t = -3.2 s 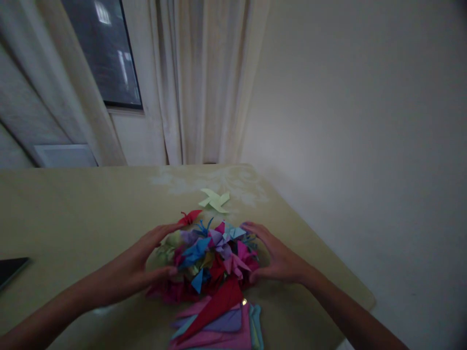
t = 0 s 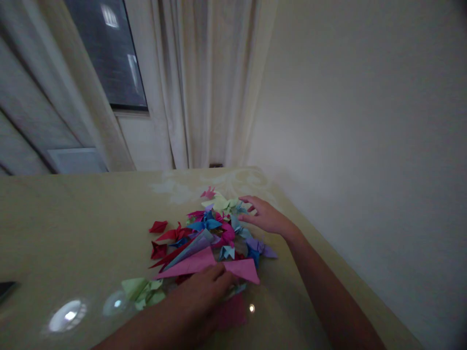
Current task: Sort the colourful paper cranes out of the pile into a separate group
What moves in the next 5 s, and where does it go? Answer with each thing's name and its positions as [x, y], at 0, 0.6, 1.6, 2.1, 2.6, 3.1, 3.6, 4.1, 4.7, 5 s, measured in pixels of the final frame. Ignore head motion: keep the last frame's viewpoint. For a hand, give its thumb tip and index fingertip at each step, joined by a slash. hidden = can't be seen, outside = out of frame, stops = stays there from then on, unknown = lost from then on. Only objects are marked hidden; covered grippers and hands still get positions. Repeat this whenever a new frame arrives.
pile of colourful origami: [210, 243] [208, 244] [215, 251] [218, 222] [211, 253] [197, 254] [193, 257] [139, 249] [66, 264] [82, 257]
light blue paper crane: hidden hidden hidden hidden hidden hidden [246, 227] [246, 227] [246, 227] [231, 225]
pale green paper pinwheel: [221, 203] [221, 203] [221, 203] [221, 203] [221, 203] [221, 203] [223, 205] [196, 207] [139, 212] [139, 212]
left hand: [217, 310]/[244, 286] [194, 271]/[189, 224] [208, 261]/[208, 213] [207, 222]/[211, 191] [200, 273]/[217, 233] [186, 253]/[196, 229] [296, 343]/[305, 321] [181, 275]/[194, 267] [172, 239]/[185, 221] [153, 230]/[168, 228]
right hand: [238, 218]/[237, 200] [219, 233]/[219, 201] [221, 246]/[214, 210] [238, 217]/[236, 182] unknown

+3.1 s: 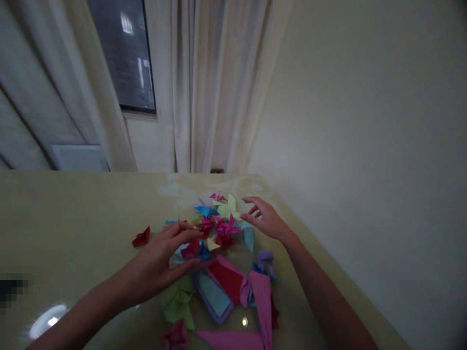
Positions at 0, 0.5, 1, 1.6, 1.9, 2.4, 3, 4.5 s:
pile of colourful origami: [215, 260] [202, 266] [146, 255] [73, 270] [93, 258] stops
light blue paper crane: hidden [251, 236] [251, 236] [251, 236] [237, 233] [225, 237] [204, 243] [229, 217]
light blue paper crane: hidden hidden hidden hidden hidden [177, 245] [196, 219] [197, 233]
pale green paper pinwheel: [229, 208] [227, 212] [201, 214] [150, 216] stops
left hand: [197, 259]/[207, 235] outside/[309, 334] [186, 282]/[198, 274] [178, 244]/[192, 227] [160, 234]/[174, 233] [166, 250]/[182, 242] [209, 221]/[208, 228] [194, 239]/[194, 239]
right hand: [240, 217]/[241, 200] [218, 199]/[220, 193] [161, 207]/[159, 208] [241, 206]/[240, 206] [231, 226]/[228, 220] [196, 223]/[191, 218] [194, 237]/[193, 233] [225, 214]/[224, 208]

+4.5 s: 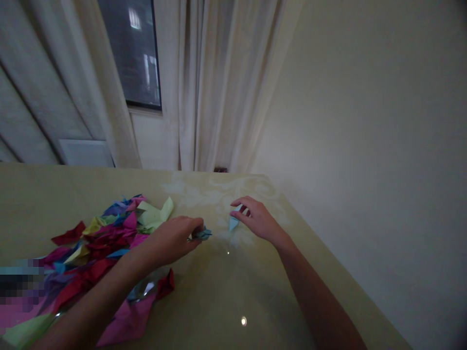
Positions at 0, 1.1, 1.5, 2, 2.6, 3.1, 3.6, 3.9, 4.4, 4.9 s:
light blue paper crane: [202, 233] [203, 232] [198, 232] [198, 234] [198, 238] [205, 236] [258, 211] [249, 221] [243, 219] [243, 219]
left hand: [198, 240]/[199, 239] [214, 230]/[217, 226] [215, 225]/[217, 226] [216, 226]/[217, 229] [215, 225]/[215, 234] [212, 223]/[217, 215] [165, 228]/[169, 222] [162, 247]/[170, 234] [165, 275]/[176, 266] [172, 283]/[179, 279]
right hand: [231, 215]/[230, 209] [216, 228]/[221, 225] [216, 229]/[219, 222] [219, 225]/[218, 222] [219, 229]/[212, 227] [219, 228]/[223, 229] [258, 208]/[258, 208] [251, 216]/[250, 214] [247, 211]/[245, 205] [229, 233]/[223, 224]

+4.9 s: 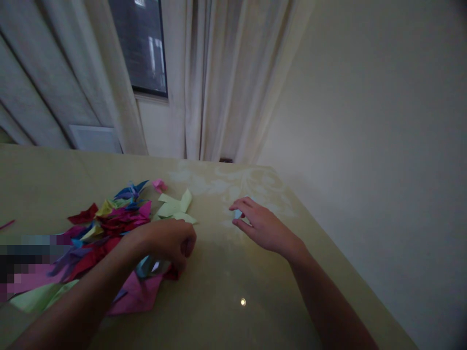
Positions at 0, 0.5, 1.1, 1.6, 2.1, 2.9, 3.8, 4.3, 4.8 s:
small red origami piece: [174, 270] [215, 236] [221, 215] [233, 228] [234, 247] stops
lavender paper crane: hidden [168, 241] [168, 241] [168, 241] [172, 234] [206, 216] [211, 203] [214, 212] [248, 196]
left hand: [180, 264]/[186, 261] [222, 231]/[221, 237] [212, 215]/[211, 218] [169, 243]/[180, 236] [162, 235]/[172, 231] [206, 214]/[205, 215] [213, 203]/[211, 198] [221, 213]/[222, 209] [166, 217]/[170, 205]
right hand: [235, 221]/[229, 213] [219, 236]/[220, 236] [235, 215]/[235, 218] [245, 225]/[241, 227] [243, 230]/[245, 225] [221, 234]/[222, 225] [221, 217]/[227, 202] [225, 216]/[219, 216] [252, 197]/[250, 197]

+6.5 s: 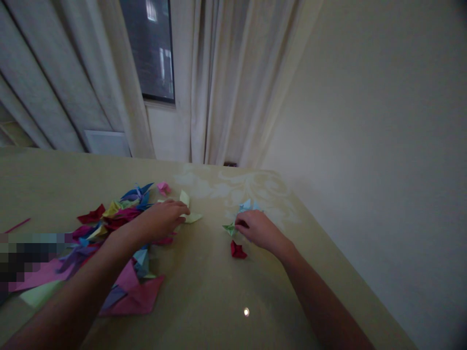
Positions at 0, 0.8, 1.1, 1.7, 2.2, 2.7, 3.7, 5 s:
small green origami piece: [231, 229] [213, 264] stops
magenta paper crane: [164, 240] [208, 233] [220, 217] stops
pink paper crane: hidden hidden hidden [161, 222] [191, 226] [217, 226] [280, 219] [276, 224]
small bright blue origami piece: hidden hidden hidden hidden hidden hidden [162, 234] [223, 236]
left hand: [184, 221]/[190, 219] [210, 219]/[216, 218] [186, 200]/[193, 191] [160, 218]/[161, 224] [194, 210]/[189, 217] [207, 211]/[213, 214] [171, 228]/[176, 230] [173, 248]/[174, 239]
right hand: [239, 227]/[238, 231] [219, 230]/[215, 223] [229, 213]/[229, 214] [230, 215]/[225, 215] [232, 207]/[229, 207] [220, 221]/[221, 222] [277, 216]/[278, 219] [234, 236]/[229, 236]

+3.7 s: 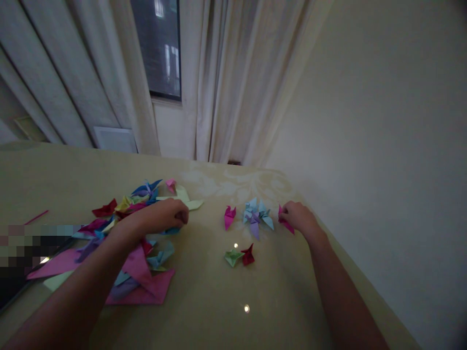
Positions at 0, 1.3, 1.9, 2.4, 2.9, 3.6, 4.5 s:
small bright blue origami piece: [171, 229] [230, 234] [231, 250] stops
small pale blue origami piece: [161, 257] [161, 257] [225, 235] [256, 231] [253, 235] [255, 240] [253, 249]
small red origami piece: hidden hidden hidden hidden hidden [153, 216] [226, 249]
left hand: [180, 224]/[184, 226] [182, 244]/[183, 235] [226, 227]/[225, 227] [166, 221]/[167, 216] [152, 218]/[156, 215] [150, 221]/[154, 219] [187, 215]/[189, 217]
right hand: [282, 216]/[284, 219] [241, 234]/[236, 234] [218, 242]/[218, 220] [252, 231]/[245, 223] [257, 238]/[250, 233] [257, 237]/[253, 238] [251, 232]/[245, 237]

